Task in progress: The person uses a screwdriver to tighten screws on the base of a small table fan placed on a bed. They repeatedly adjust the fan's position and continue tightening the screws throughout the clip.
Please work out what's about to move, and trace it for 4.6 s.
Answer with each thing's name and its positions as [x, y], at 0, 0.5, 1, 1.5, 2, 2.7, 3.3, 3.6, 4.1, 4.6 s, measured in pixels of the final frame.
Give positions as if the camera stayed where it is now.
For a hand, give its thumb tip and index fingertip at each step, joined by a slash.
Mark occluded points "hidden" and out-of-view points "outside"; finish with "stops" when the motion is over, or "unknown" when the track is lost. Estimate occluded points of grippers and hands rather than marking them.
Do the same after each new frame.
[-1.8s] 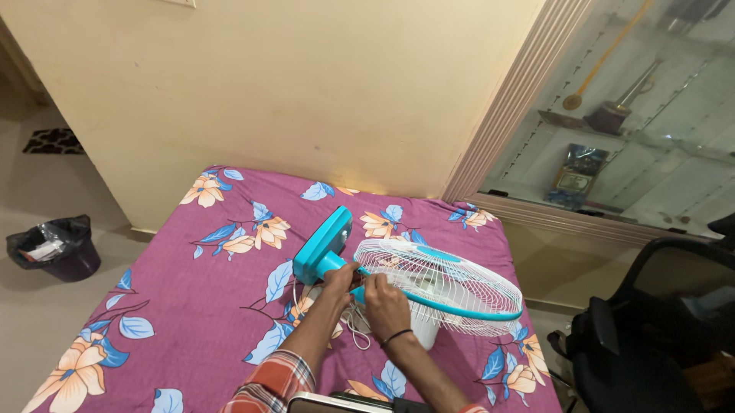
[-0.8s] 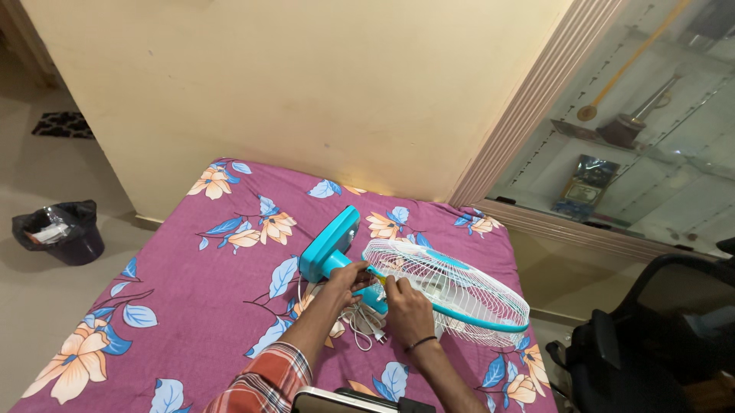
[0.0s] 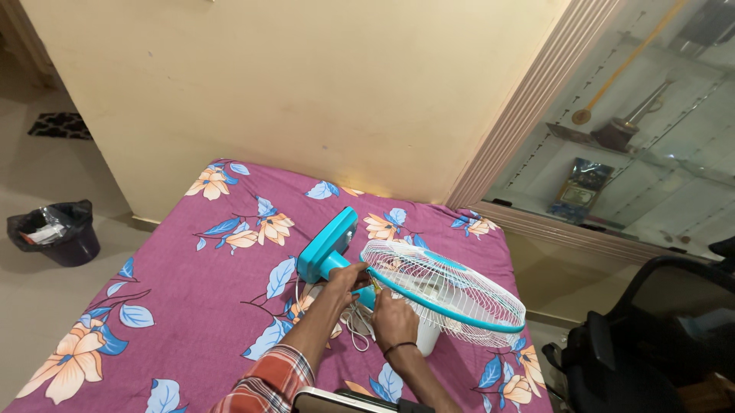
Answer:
yellow-handled screwdriver: [378, 288] [383, 283] [380, 279] [382, 276] [383, 280] [382, 285] [394, 283] [407, 297] [553, 350] [539, 334]
left hand: [368, 264]/[367, 272] [370, 263]/[371, 270] [372, 265]/[370, 272] [370, 264]/[369, 271] [371, 264]/[371, 271] [372, 264]/[369, 271] [361, 263]/[368, 267] [356, 263]/[358, 258] [366, 246]/[358, 246] [380, 247]/[373, 260]
right hand: [378, 295]/[385, 301] [388, 299]/[395, 291] [391, 298]/[388, 279] [391, 274]/[393, 281] [395, 297]/[393, 283] [385, 294]/[388, 295] [397, 295]/[403, 293] [409, 305]/[415, 291] [536, 331]/[533, 343] [532, 300]/[498, 309]

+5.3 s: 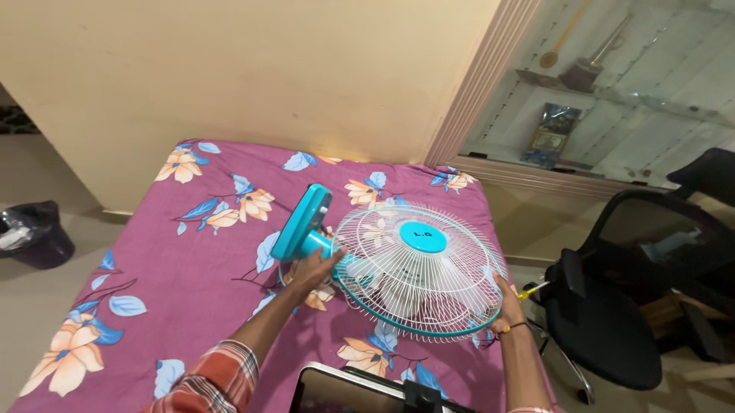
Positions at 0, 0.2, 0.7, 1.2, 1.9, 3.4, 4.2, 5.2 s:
teal and white table fan: [396, 266] [397, 270] [393, 280] [394, 279] [414, 256] [428, 258] [404, 254] [399, 254]
yellow-handled screwdriver: [526, 294] [524, 320] [515, 351] [533, 337] [536, 265] [525, 268] [507, 247] [466, 262]
left hand: [342, 253]/[323, 250] [316, 247]/[304, 238] [350, 244]/[341, 251] [360, 246]/[334, 242] [356, 242]/[339, 237] [358, 246]/[336, 236] [318, 249]/[334, 261] [347, 246]/[344, 247]
right hand: [495, 277]/[486, 276] [495, 289]/[483, 282] [491, 319]/[479, 314] [519, 301]/[496, 295] [507, 256]/[502, 253] [497, 260]/[512, 268] [475, 250]/[505, 252] [451, 269]/[472, 264]

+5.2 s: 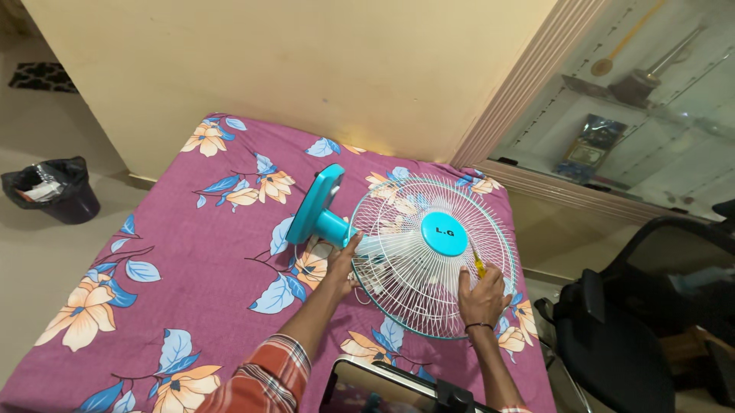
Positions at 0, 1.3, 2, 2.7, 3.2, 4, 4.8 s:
teal and white table fan: [412, 249] [407, 249] [398, 244] [404, 248] [402, 247] [404, 252] [402, 257]
yellow-handled screwdriver: [479, 265] [475, 274] [506, 299] [509, 325] [505, 329] [518, 312] [526, 313]
left hand: [359, 235]/[355, 236] [354, 232]/[355, 243] [330, 236]/[344, 251] [336, 229]/[336, 240] [353, 222]/[359, 231] [353, 241]/[367, 249] [355, 260]/[360, 261]
right hand: [463, 270]/[485, 267] [460, 276]/[479, 273] [482, 286]/[498, 305] [494, 296]/[486, 301] [492, 302]/[485, 298] [505, 291]/[491, 286] [509, 289]/[498, 294]

